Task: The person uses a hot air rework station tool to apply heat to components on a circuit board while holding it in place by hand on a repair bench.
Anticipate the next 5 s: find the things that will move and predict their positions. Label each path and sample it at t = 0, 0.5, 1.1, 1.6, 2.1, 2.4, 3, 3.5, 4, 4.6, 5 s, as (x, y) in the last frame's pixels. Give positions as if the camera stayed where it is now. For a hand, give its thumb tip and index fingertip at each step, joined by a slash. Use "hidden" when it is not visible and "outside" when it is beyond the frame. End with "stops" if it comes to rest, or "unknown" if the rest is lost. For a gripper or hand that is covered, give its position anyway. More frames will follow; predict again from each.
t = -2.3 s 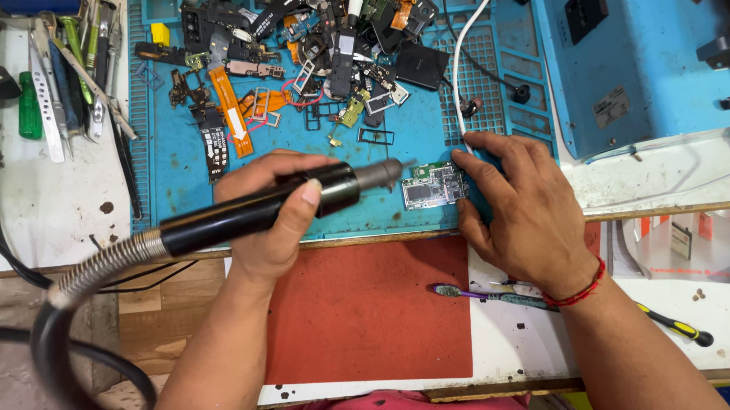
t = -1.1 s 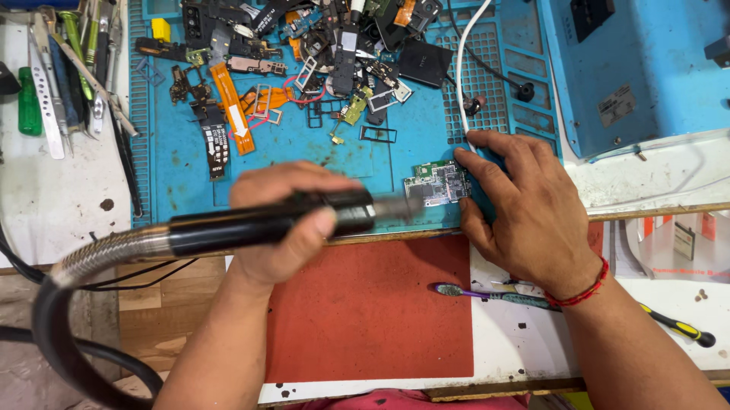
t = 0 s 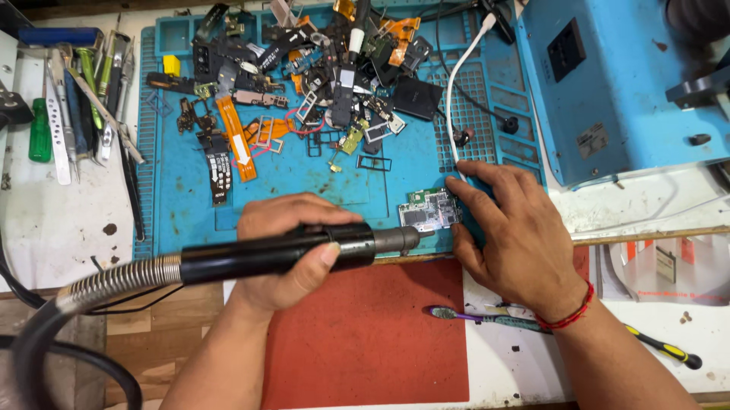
black hot air gun handpiece: (278, 253) (297, 248) (301, 238) (289, 248) (282, 265) (266, 236) (289, 251) (285, 249) (284, 243) (286, 246) (280, 243)
left hand: (333, 239)/(341, 211) (355, 249)/(357, 206) (367, 248)/(364, 199) (347, 243)/(347, 200) (337, 251)/(341, 218) (324, 232)/(334, 206) (339, 243)/(344, 218) (340, 243)/(343, 218) (341, 243)/(346, 215) (340, 237)/(345, 209) (341, 245)/(347, 217)
right hand: (460, 228)/(452, 179) (457, 229)/(450, 179) (457, 229)/(450, 179) (453, 230)/(455, 182) (452, 229)/(457, 182) (449, 233)/(447, 180) (449, 233)/(441, 186) (454, 231)/(445, 185) (449, 232)/(444, 184) (441, 235)/(441, 187) (442, 237)/(442, 188)

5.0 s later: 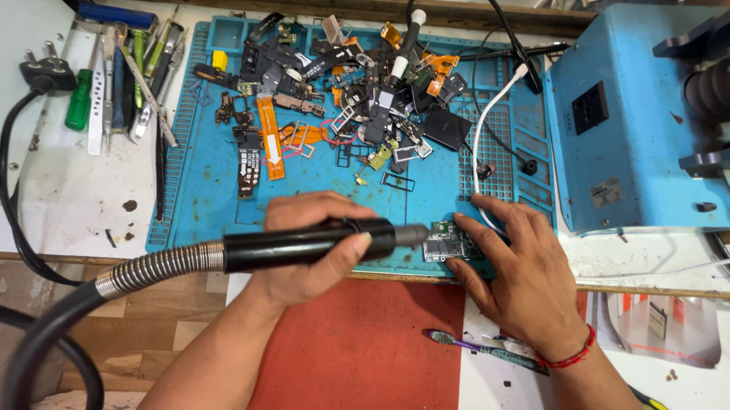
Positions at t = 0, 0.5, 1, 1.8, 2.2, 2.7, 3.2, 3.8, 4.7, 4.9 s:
left hand: (368, 256)/(373, 231) (363, 250)/(372, 230) (364, 250)/(373, 228) (357, 251)/(368, 226) (366, 243)/(364, 217) stops
right hand: (452, 264)/(459, 218) (499, 285)/(507, 248) (505, 326)/(509, 289) (451, 257)/(461, 212) (460, 254)/(460, 211) stops

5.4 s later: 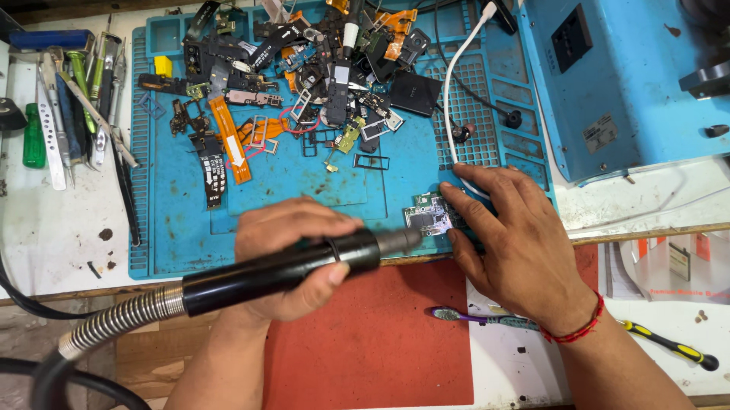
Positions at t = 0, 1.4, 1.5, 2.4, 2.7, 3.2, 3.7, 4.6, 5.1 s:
black hot air gun handpiece: (283, 271) (273, 260) (276, 267) (263, 264) (255, 250) (262, 252) (256, 251) (277, 265) (284, 267)
left hand: (345, 262)/(347, 225) (335, 248)/(336, 215) (336, 251)/(337, 219) (323, 248)/(328, 220) (319, 238)/(326, 213) (325, 239)/(329, 212) (317, 236)/(322, 209) (337, 251)/(338, 216) (343, 253)/(342, 216)
right hand: (453, 231)/(446, 185) (455, 226)/(457, 178) (463, 225)/(458, 177) (468, 227)/(453, 177) (468, 227)/(453, 177) (468, 228)/(453, 179) (466, 227)/(455, 177) stops

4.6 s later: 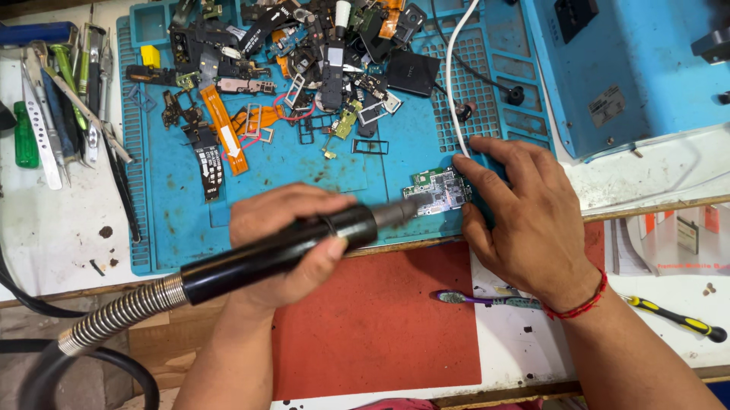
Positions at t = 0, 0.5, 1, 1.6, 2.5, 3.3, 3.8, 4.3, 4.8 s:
black hot air gun handpiece: (281, 253) (288, 254) (292, 256) (276, 234) (290, 246) (273, 263) (279, 252) (257, 250) (284, 260)
small green circuit board: (436, 192) (434, 196) (429, 199) (425, 200) (424, 200) (434, 191) (435, 194) (448, 210) (439, 213)
left hand: (340, 237)/(340, 201) (346, 239)/(344, 202) (354, 246)/(352, 202) (340, 224)/(334, 183) (349, 241)/(347, 194) (332, 241)/(334, 205) (338, 225)/(329, 194) (310, 235)/(315, 194) (341, 249)/(347, 208)
right hand: (472, 208)/(458, 158) (469, 211)/(458, 160) (462, 213)/(452, 165) (457, 214)/(453, 167) (455, 215)/(450, 166) (450, 213)/(462, 168) (444, 221)/(463, 176) (466, 203)/(483, 214) (437, 258)/(447, 179)

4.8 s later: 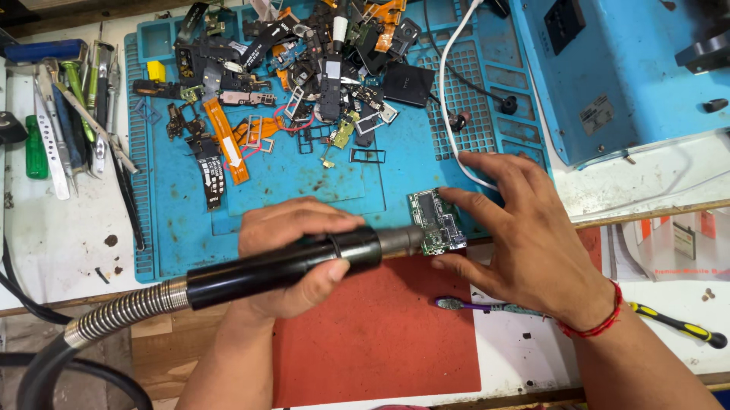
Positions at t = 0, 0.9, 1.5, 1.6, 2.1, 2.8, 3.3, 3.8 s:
black hot air gun handpiece: (285, 268) (286, 252) (269, 256) (265, 252) (286, 264) stops
left hand: (341, 257)/(347, 216) (348, 245)/(351, 208) (328, 244)/(331, 208) (322, 239)/(324, 204) (342, 255)/(346, 216) (344, 253)/(346, 213) (349, 252)/(349, 212) (350, 252)/(348, 216)
right hand: (436, 265)/(444, 188) (494, 278)/(539, 211) (489, 297)/(529, 232) (491, 303)/(531, 237) (438, 277)/(451, 186) (441, 266)/(445, 193) (439, 267)/(443, 194) (437, 272)/(446, 192)

